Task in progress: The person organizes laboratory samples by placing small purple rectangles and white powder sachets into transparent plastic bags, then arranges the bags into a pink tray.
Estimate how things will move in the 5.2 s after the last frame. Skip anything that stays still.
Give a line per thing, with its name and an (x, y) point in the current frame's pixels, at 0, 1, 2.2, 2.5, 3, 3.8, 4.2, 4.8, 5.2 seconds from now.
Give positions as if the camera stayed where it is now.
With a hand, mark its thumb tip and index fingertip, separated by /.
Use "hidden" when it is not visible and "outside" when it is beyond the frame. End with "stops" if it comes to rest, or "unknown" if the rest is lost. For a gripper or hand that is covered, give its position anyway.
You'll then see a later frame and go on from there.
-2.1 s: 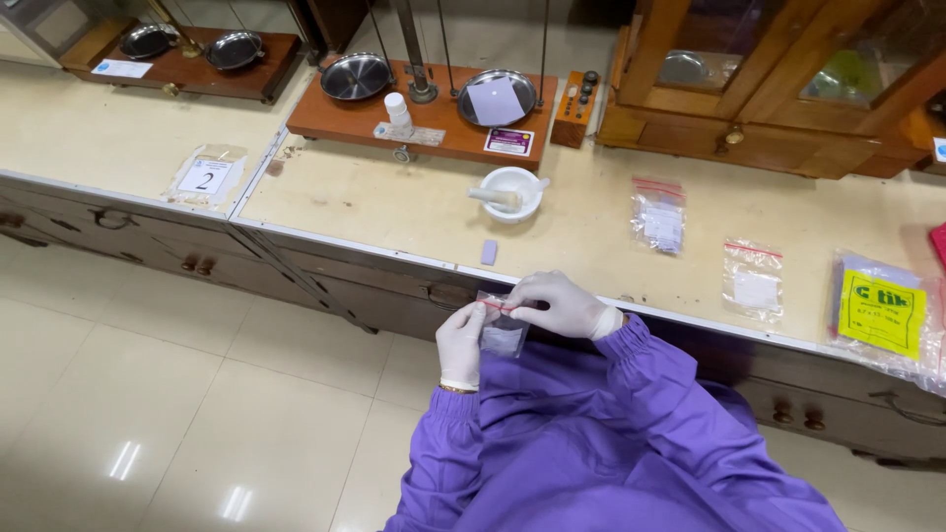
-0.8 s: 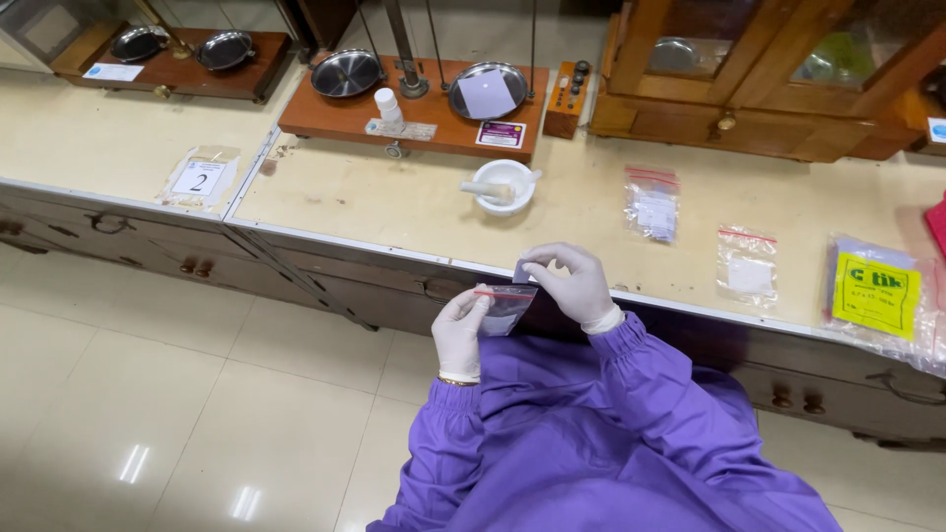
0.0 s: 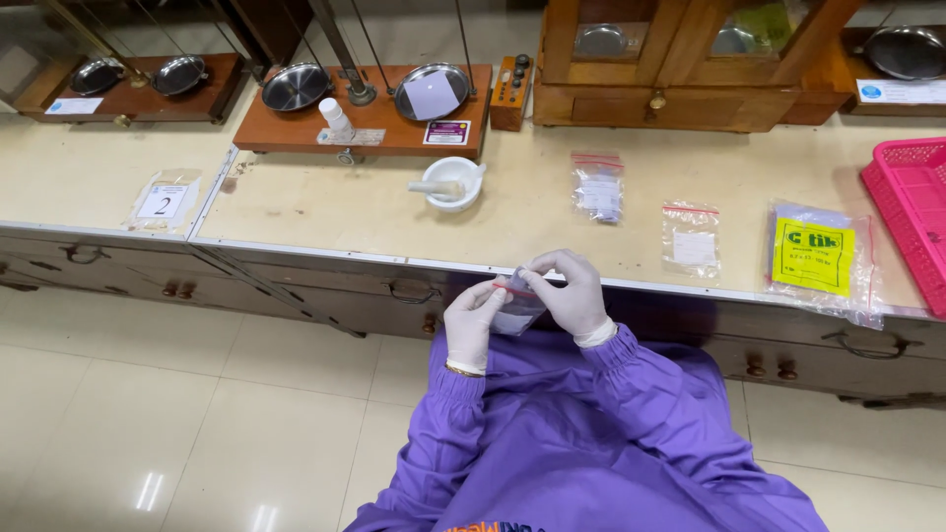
clear zip bag with purple sachets: (516, 307) (540, 320) (570, 318) (574, 321) (567, 317) (566, 313) (567, 313) (564, 314) (574, 312)
left hand: (507, 290)/(501, 279) (538, 291)/(534, 284) (578, 309)/(575, 301) (577, 311)/(579, 306) (562, 300)/(564, 297) (572, 301)/(574, 294) (573, 304)/(573, 296) (559, 299)/(561, 291) (566, 296)/(566, 292)
right hand: (523, 273)/(527, 267) (552, 303)/(553, 309) (578, 313)/(577, 306) (583, 315)/(583, 314) (585, 313)/(586, 310) (585, 308)/(586, 303) (584, 308)/(583, 305) (584, 303)/(585, 299) (591, 297)/(593, 295)

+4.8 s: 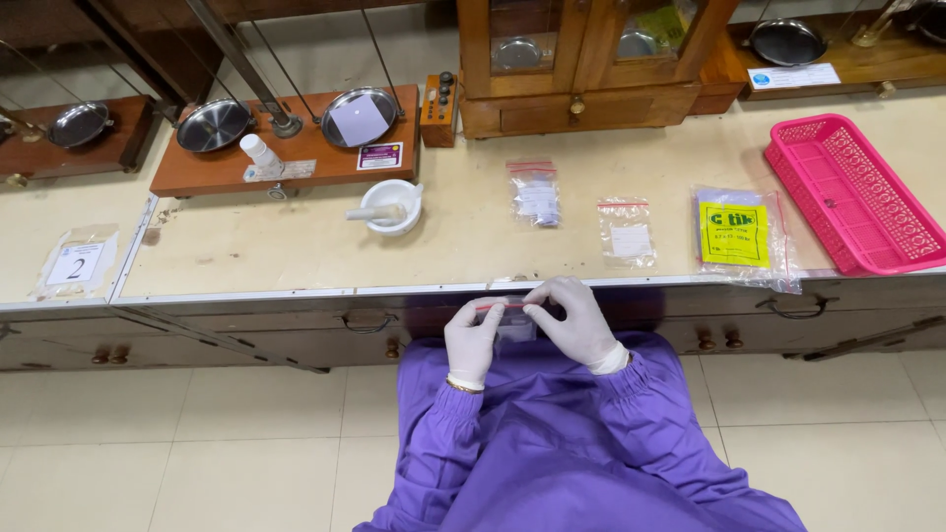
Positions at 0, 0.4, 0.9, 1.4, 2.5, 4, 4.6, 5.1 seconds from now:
clear zip bag with purple sachets: (514, 321) (522, 319) (538, 242) (540, 211) stops
small zip bag with white label: (627, 233) (627, 233) (627, 233) (627, 233) (624, 227) (830, 249) (849, 249) (781, 260)
pack of plastic bags with yellow label: (738, 236) (738, 236) (738, 236) (738, 236) (738, 236) (744, 236) (707, 230) (692, 238)
left hand: (505, 308)/(505, 300) (511, 304)/(510, 300) (529, 252)/(499, 218) (567, 253)/(548, 217) (569, 255)/(557, 222) (717, 278)/(727, 270) (664, 215)/(671, 210) (690, 198)/(688, 179)
right hand: (527, 309)/(527, 305) (533, 302)/(535, 299) (551, 230)/(564, 202) (577, 197)/(588, 172) (629, 237)/(656, 233) (857, 257)/(863, 249) (869, 257)/(872, 250) (793, 263)/(805, 255)

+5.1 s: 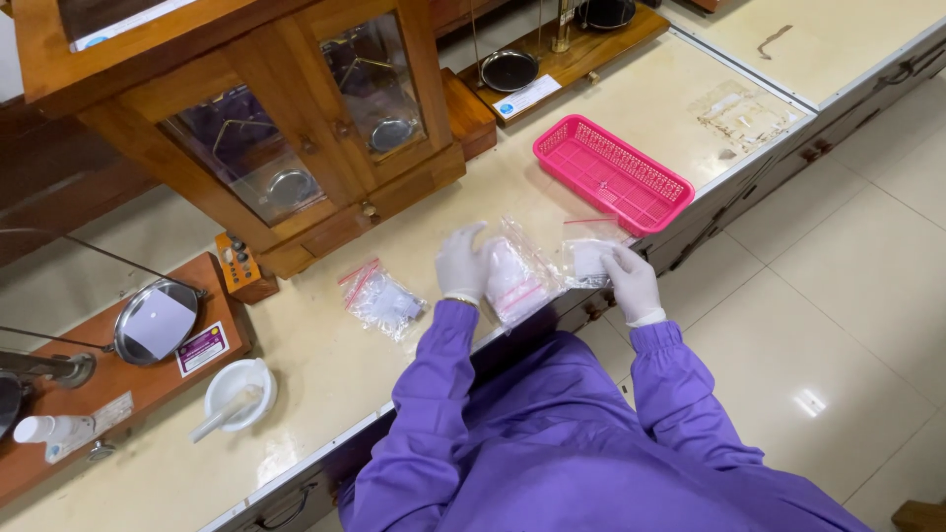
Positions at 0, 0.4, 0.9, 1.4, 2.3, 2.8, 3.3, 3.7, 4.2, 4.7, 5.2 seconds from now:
small zip bag with white label: (590, 256) (578, 268) (578, 270) (565, 282) (530, 291) (533, 288) (509, 282) hidden hidden hidden hidden
pack of plastic bags with yellow label: (516, 275) (501, 266) (488, 265) (488, 266) (478, 272) (473, 277) (473, 276) (478, 267) (483, 264) (517, 249) (526, 242)
pink plastic tray: (612, 174) (612, 174) (612, 174) (612, 174) (612, 174) (612, 174) (612, 174) (612, 174) (612, 174) (612, 174) (581, 180)
left hand: (496, 241)/(486, 224) (524, 310)/(523, 274) (530, 308)/(505, 290) (507, 290)/(502, 290) (499, 295)/(495, 295) (497, 298)/(493, 302) (501, 297)/(496, 302) (499, 290)/(493, 295) (504, 295)/(499, 285) (568, 301)/(550, 259) (555, 302)/(518, 251)
right hand: (598, 254)/(604, 242) (588, 260)/(591, 258) (585, 269)/(588, 265) (573, 277)/(570, 268) (538, 285)/(536, 272) (546, 283)/(544, 272) (494, 287)/(499, 276) (507, 296)/(494, 285) (524, 279)/(502, 275) (632, 225)/(638, 206) (639, 236)/(637, 235)

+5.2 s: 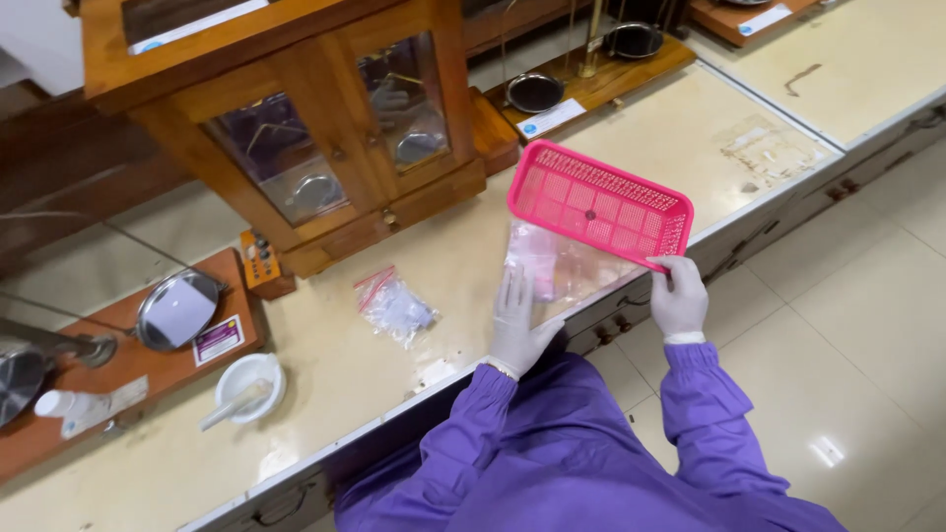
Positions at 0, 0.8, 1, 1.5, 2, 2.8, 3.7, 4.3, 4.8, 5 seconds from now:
clear zip bag with purple sachets: (398, 307) (398, 307) (398, 307) (398, 307) (391, 304) (447, 327) (421, 368) stops
clear zip bag with purple sachets: hidden hidden hidden hidden hidden (375, 314) (375, 314) (394, 309) (387, 290) (416, 343)
pack of plastic bags with yellow label: (541, 263) (516, 276) stops
pink plastic tray: (600, 205) (409, 394) (408, 391) (405, 386) (406, 385) (413, 379) (411, 380) (402, 381) (413, 374) (414, 378)
left hand: (565, 325)/(532, 271) (335, 455)/(299, 424) (335, 447)/(300, 420) (343, 451)/(322, 408) (338, 440)/(322, 412) (342, 437)/(329, 410) (349, 438)/(326, 414) (349, 439)/(323, 412) (354, 445)/(330, 410) (357, 445)/(332, 411)
right hand: (655, 265)/(652, 265) (481, 393)/(472, 384) (458, 350)/(440, 329) (376, 332)/(350, 299) (373, 308)/(364, 285) (475, 289)/(461, 260) (380, 301)/(369, 295) (383, 306)/(379, 283) (391, 287)/(376, 262) (415, 324)/(410, 293)

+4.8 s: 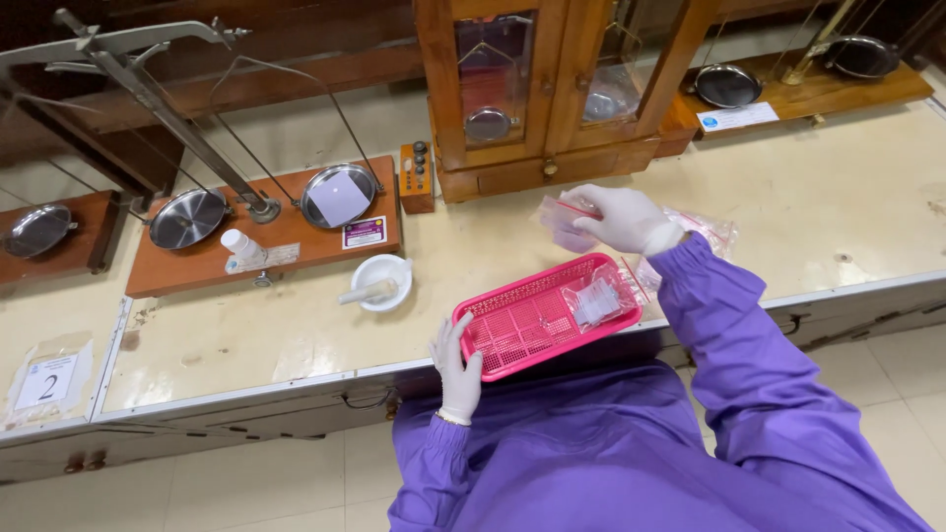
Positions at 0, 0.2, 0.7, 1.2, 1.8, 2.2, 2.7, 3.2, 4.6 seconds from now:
clear zip bag with purple sachets: (571, 225) (580, 283) (591, 309) (577, 314) (597, 302) (597, 303) (595, 300) (775, 195) (775, 195)
pink plastic tray: (545, 316) (546, 320) (548, 320) (550, 320) (551, 319) (552, 319) (551, 319) (571, 319) (800, 285)
left hand: (480, 357)/(471, 317) (483, 358)/(473, 320) (488, 361)/(479, 321) (488, 363)/(480, 321) (489, 361)/(480, 318) (490, 360)/(481, 319) (491, 357)/(480, 318) (526, 367)/(492, 332) (751, 339)/(751, 303)
right hand: (576, 224)/(567, 196) (588, 265)/(588, 236) (625, 284)/(638, 292) (609, 286)/(613, 262) (566, 360)/(578, 334) (572, 364)/(576, 330) (593, 342)/(601, 311) (594, 376)/(594, 379) (836, 321)/(842, 322)

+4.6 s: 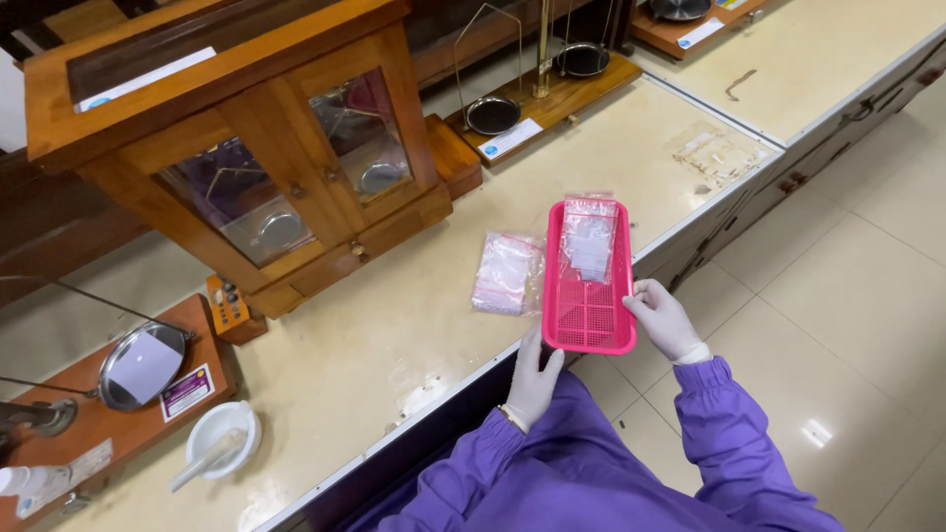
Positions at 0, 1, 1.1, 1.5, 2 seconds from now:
pink plastic tray: (588, 276) (577, 213) (582, 220) stops
left hand: (561, 349)/(549, 317) (597, 276)/(581, 256) (584, 289)/(567, 261) (529, 334)/(491, 302) (496, 371)/(473, 336)
right hand: (620, 298)/(626, 296) (621, 209)/(620, 201) (629, 203)/(631, 186) (514, 306)/(497, 297) (508, 297)/(517, 291)

